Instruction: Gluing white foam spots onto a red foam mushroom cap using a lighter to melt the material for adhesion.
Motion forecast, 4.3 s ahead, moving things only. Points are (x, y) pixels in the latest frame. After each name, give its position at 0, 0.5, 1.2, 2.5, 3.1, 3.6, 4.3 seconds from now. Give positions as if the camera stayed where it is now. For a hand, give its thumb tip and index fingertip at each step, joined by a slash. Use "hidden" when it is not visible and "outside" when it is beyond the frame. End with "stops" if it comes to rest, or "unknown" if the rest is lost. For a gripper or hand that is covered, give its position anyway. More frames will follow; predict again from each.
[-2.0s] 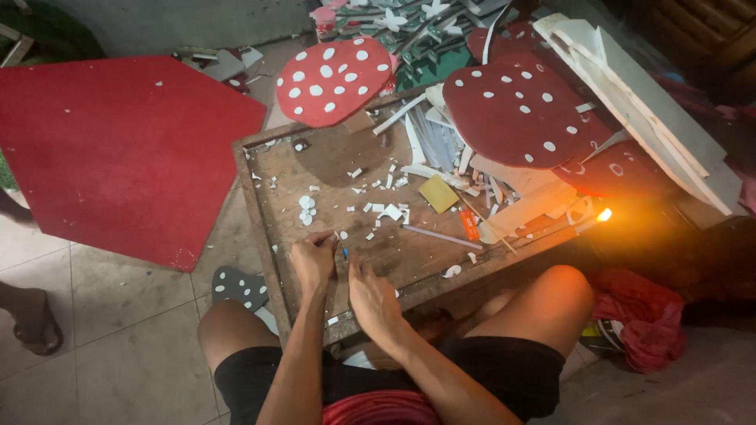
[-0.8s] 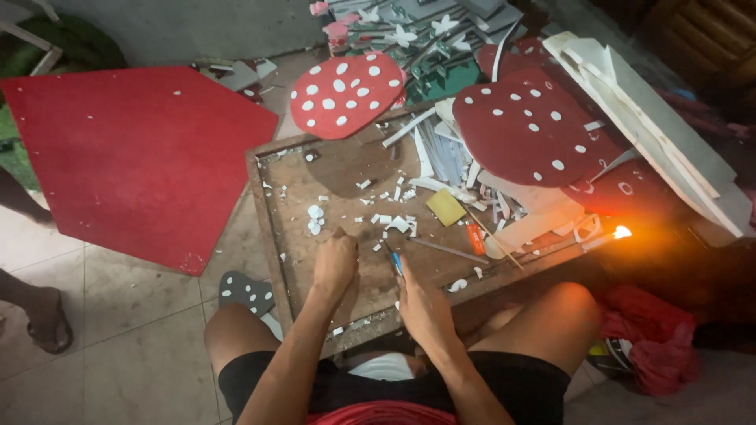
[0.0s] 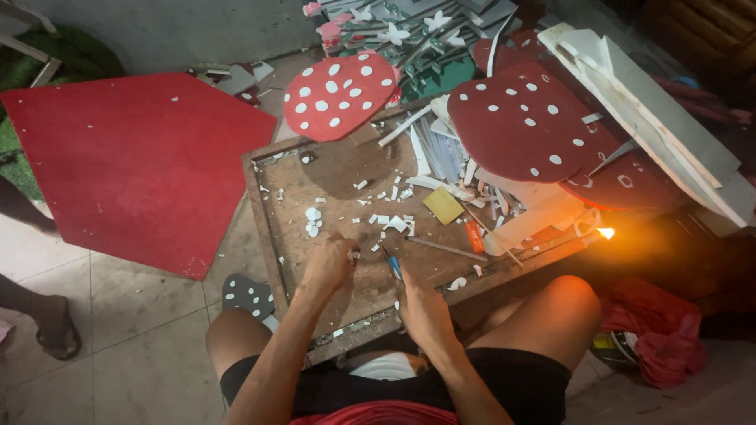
blue utility knife: (395, 267) (396, 269) (398, 272) (392, 256) (370, 262) (360, 256) (357, 257)
left hand: (348, 258)/(358, 248) (328, 256)/(338, 260) (322, 214)/(321, 211) (341, 245)/(343, 240) stops
right hand: (404, 301)/(401, 262) (400, 290)/(402, 261) (401, 293)/(403, 273) (392, 272)/(396, 258) (371, 277)/(373, 252) (366, 281)/(363, 253) (370, 287)/(361, 258)

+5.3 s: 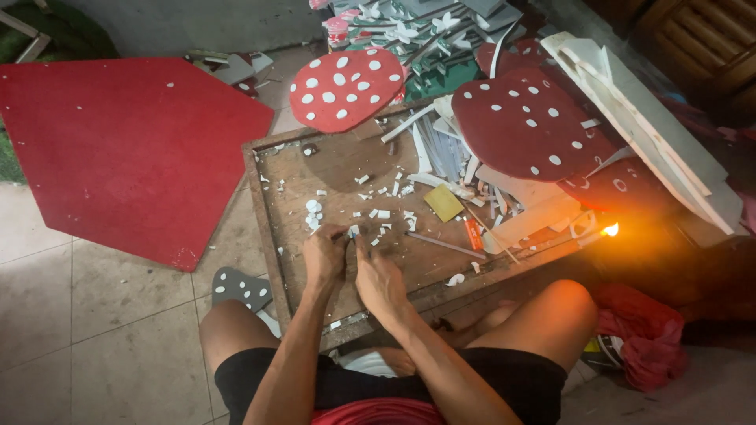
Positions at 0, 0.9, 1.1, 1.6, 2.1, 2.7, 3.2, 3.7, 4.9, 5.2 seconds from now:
blue utility knife: hidden (371, 249) (390, 227) (371, 252) (369, 225) (376, 223) (370, 255) (367, 257) (370, 243) (364, 244)
small white foam piece: (353, 231) (336, 232) (338, 230) (337, 225) (341, 227) (347, 230) stops
left hand: (346, 241)/(348, 231) (335, 239)/(335, 225) (337, 236)/(338, 225) (333, 231)/(330, 224) (356, 247)/(353, 232) (346, 236)/(343, 228) (344, 240)/(347, 235) stops
right hand: (367, 268)/(361, 240) (375, 265)/(376, 254) (381, 238)/(389, 224) (369, 264)/(370, 245) (355, 243)/(369, 232) (369, 236)/(384, 229) (369, 271)/(374, 254) (364, 273)/(365, 260) (378, 258)/(373, 239) (376, 260)/(370, 245)

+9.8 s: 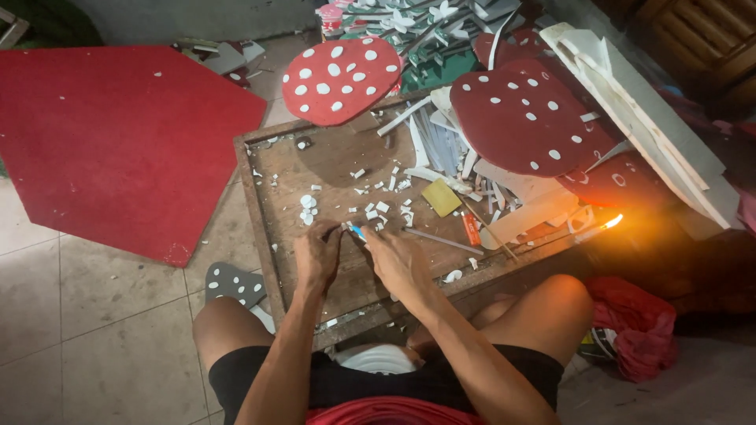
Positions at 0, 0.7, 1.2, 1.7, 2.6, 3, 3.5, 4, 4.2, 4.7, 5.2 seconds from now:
right hand: (369, 244)/(366, 237) (367, 247)/(367, 240) (363, 250)/(361, 234) (373, 239)/(370, 231) (367, 256)/(363, 239) (368, 253)/(361, 236) (364, 258)/(358, 241) (360, 252)/(356, 237) (361, 258)/(357, 241) (363, 265)/(364, 249) (374, 254)/(377, 238)

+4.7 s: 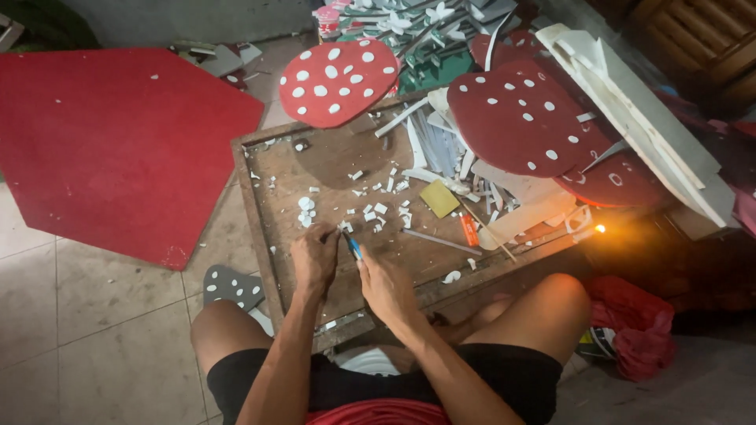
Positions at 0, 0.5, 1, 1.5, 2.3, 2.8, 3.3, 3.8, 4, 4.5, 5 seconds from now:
blue utility knife: (356, 248) (369, 242) (350, 238) (344, 235) (367, 239) (377, 254) stops
yellow and gray sandpaper square: (439, 198) (439, 198) (439, 198) (439, 198) (439, 198) (435, 195) (436, 198) (439, 194) (440, 195) (396, 207) (379, 202)
small white foam piece: (340, 227) (331, 222) (334, 226) (336, 227) (330, 222) (330, 223) (334, 213) (341, 206) (346, 207) (362, 210) (370, 212)
left hand: (338, 233)/(337, 231) (330, 227)/(329, 219) (331, 231)/(330, 228) (335, 232)/(333, 227) (327, 228)/(325, 221) (327, 227)/(325, 219) (332, 218)/(328, 214) (341, 212)/(335, 205) (343, 213)/(338, 207) (360, 212)/(356, 210) (373, 217)/(367, 214)
right hand: (362, 265)/(363, 249) (373, 254)/(376, 238) (362, 254)/(356, 234) (359, 255)/(351, 234) (375, 253)/(375, 235) (425, 214)/(433, 193) (438, 206)/(443, 190) (443, 201)/(451, 183) (441, 208)/(449, 189) (404, 217)/(400, 219) (370, 200)/(356, 195)

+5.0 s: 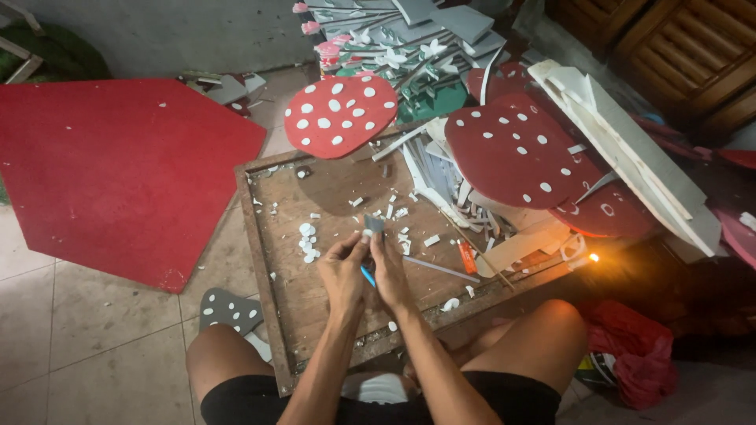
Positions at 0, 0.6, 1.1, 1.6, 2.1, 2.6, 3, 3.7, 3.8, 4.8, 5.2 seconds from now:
yellow and gray sandpaper square: (374, 226) (370, 228) (369, 227) (380, 230) (363, 228) (363, 215) (367, 215) (363, 220) (368, 220) (361, 223) (355, 221)
small white foam piece: (366, 234) (363, 228) (367, 233) (369, 234) (366, 228) (363, 223) (362, 225) (361, 231) (356, 226) (355, 225) (350, 220)
left hand: (370, 239)/(363, 236) (366, 232)/(360, 226) (369, 238)/(366, 230) (366, 239)/(342, 229) (365, 232)/(342, 222) (362, 228)/(356, 222) (359, 231)/(356, 223) (363, 234)/(357, 223) (357, 229)/(348, 219) stops
right hand: (366, 224)/(353, 218) (365, 232)/(360, 214) (369, 228)/(351, 233) (381, 231)/(363, 220) (367, 232)/(349, 216) (366, 219)/(355, 198) (375, 213)/(361, 206) (359, 222)/(346, 218) (366, 224)/(350, 222) (363, 221)/(349, 223) (355, 222)/(340, 218)

